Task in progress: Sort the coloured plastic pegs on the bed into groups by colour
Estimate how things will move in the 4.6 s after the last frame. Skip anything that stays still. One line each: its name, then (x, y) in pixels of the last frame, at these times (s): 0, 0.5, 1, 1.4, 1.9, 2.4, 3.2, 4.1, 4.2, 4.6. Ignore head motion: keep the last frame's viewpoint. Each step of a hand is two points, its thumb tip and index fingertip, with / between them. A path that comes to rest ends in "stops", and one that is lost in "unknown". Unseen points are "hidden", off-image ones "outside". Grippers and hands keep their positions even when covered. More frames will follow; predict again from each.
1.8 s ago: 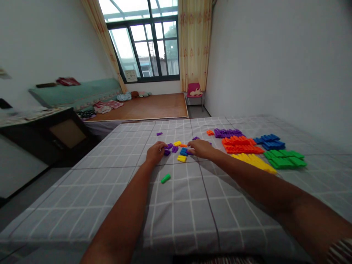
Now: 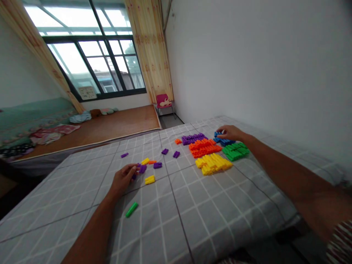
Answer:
blue plastic peg: (218, 134) (225, 134) hidden hidden hidden hidden hidden hidden hidden hidden
yellow plastic peg: (150, 180) (150, 180) (150, 180) (150, 180) (150, 180) (150, 180) (150, 180) (214, 156) hidden hidden
left hand: (138, 167)/(138, 166) (132, 166)/(132, 164) (132, 173)/(134, 170) stops
right hand: (215, 135)/(214, 132) (222, 134)/(219, 134) (158, 161)/(153, 160) (151, 164)/(145, 161) (153, 166)/(148, 160) unknown

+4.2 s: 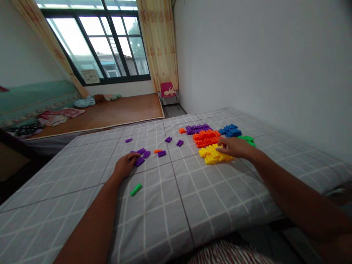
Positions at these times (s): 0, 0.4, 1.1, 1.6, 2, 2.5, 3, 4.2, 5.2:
orange double peg: (182, 131) (182, 131) (182, 131) (182, 131) (178, 132) (216, 126) (215, 134) hidden hidden
purple plastic peg: (168, 139) (168, 139) (168, 139) (168, 139) (168, 139) (168, 139) (168, 139) (181, 127) hidden
left hand: (136, 158)/(139, 157) (135, 159)/(140, 156) (134, 160)/(140, 157) (134, 160)/(139, 158) (134, 160)/(140, 158) (134, 159)/(138, 157) (135, 158)/(138, 157) (134, 160)/(139, 158) (127, 159)/(131, 153)
right hand: (218, 149)/(219, 147) (197, 149)/(198, 147) (153, 158)/(155, 152) (166, 143)/(163, 140) (178, 133)/(177, 133) (214, 130)/(212, 125) (215, 138)/(213, 135) (182, 131)/(178, 127) (150, 154)/(148, 151)

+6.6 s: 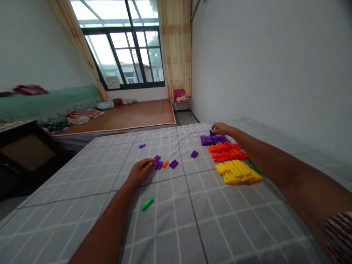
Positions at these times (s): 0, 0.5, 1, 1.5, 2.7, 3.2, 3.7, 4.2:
purple plastic peg: (157, 158) (157, 158) (156, 160) (191, 138) hidden hidden hidden hidden
purple plastic peg: (174, 164) (174, 164) (174, 164) (174, 164) (174, 164) (174, 162) (219, 133) hidden
left hand: (155, 163)/(156, 162) (150, 161)/(151, 159) (143, 161)/(146, 159) (145, 162)/(147, 161) stops
right hand: (212, 133)/(212, 134) (206, 131)/(207, 132) (162, 159)/(153, 161) (195, 141)/(188, 139) unknown

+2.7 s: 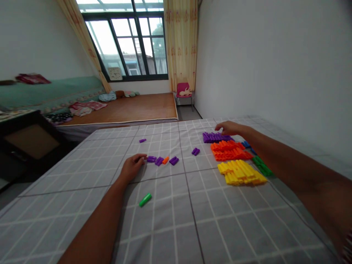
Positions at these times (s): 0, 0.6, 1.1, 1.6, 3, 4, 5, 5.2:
purple plastic peg: (174, 161) (174, 158) (223, 131) hidden hidden hidden hidden hidden
purple plastic peg: (159, 161) (159, 161) (159, 161) (159, 161) (230, 133) hidden hidden hidden
purple plastic peg: (151, 159) (151, 159) (151, 159) (151, 159) (151, 159) (157, 160) (222, 134) hidden

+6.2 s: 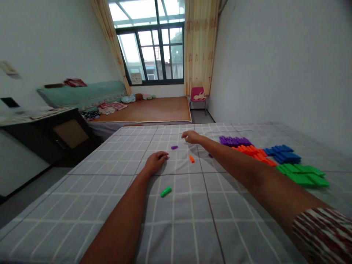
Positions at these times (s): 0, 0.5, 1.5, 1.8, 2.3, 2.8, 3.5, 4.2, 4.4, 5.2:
purple plastic peg: (211, 155) (211, 155) (221, 139) (224, 135) (220, 138) (216, 141) (216, 141) (216, 141) (216, 141) hidden
small purple plastic peg: (174, 147) (174, 147) (174, 147) (174, 147) (174, 147) (177, 152) (186, 151) (218, 137) (216, 136) (215, 139)
orange single peg: (191, 158) (191, 158) (191, 158) (191, 158) (191, 158) (191, 158) (224, 154) (253, 148) (250, 150) hidden
left hand: (165, 157)/(168, 156) (167, 154)/(170, 153) (217, 144)/(218, 142) (226, 139)/(225, 134) (233, 142)/(229, 139) (177, 156)/(180, 152) (187, 155)/(188, 151) (224, 138)/(221, 135) (220, 136)/(217, 134) (222, 138)/(221, 138)
right hand: (186, 141)/(181, 140) (210, 150)/(205, 150) (210, 177)/(201, 178) (242, 144)/(236, 143) (252, 126)/(247, 126) (215, 155)/(209, 154) (226, 155)/(220, 152) (258, 149)/(255, 147) (252, 152)/(251, 149) (257, 150)/(255, 151)

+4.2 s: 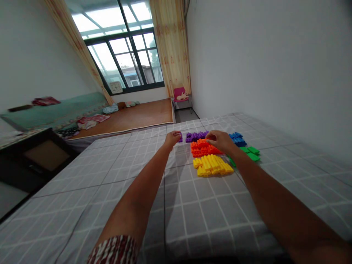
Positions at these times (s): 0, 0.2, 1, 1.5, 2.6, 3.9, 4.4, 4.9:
green plastic peg: (127, 194) (127, 194) (127, 194) (127, 194) (166, 162) hidden hidden hidden
left hand: (184, 136)/(183, 134) (182, 135)/(181, 133) (187, 135)/(187, 136) (184, 145)/(185, 140) (167, 166)/(167, 160) (164, 157)/(165, 153) (183, 150)/(184, 146) (236, 174)/(237, 168)
right hand: (208, 141)/(207, 140) (206, 144)/(205, 142) (207, 142)/(207, 143) (207, 141)/(207, 142) (166, 166)/(162, 164) (259, 142)/(260, 138) (249, 130)/(245, 134) (236, 131)/(234, 132)

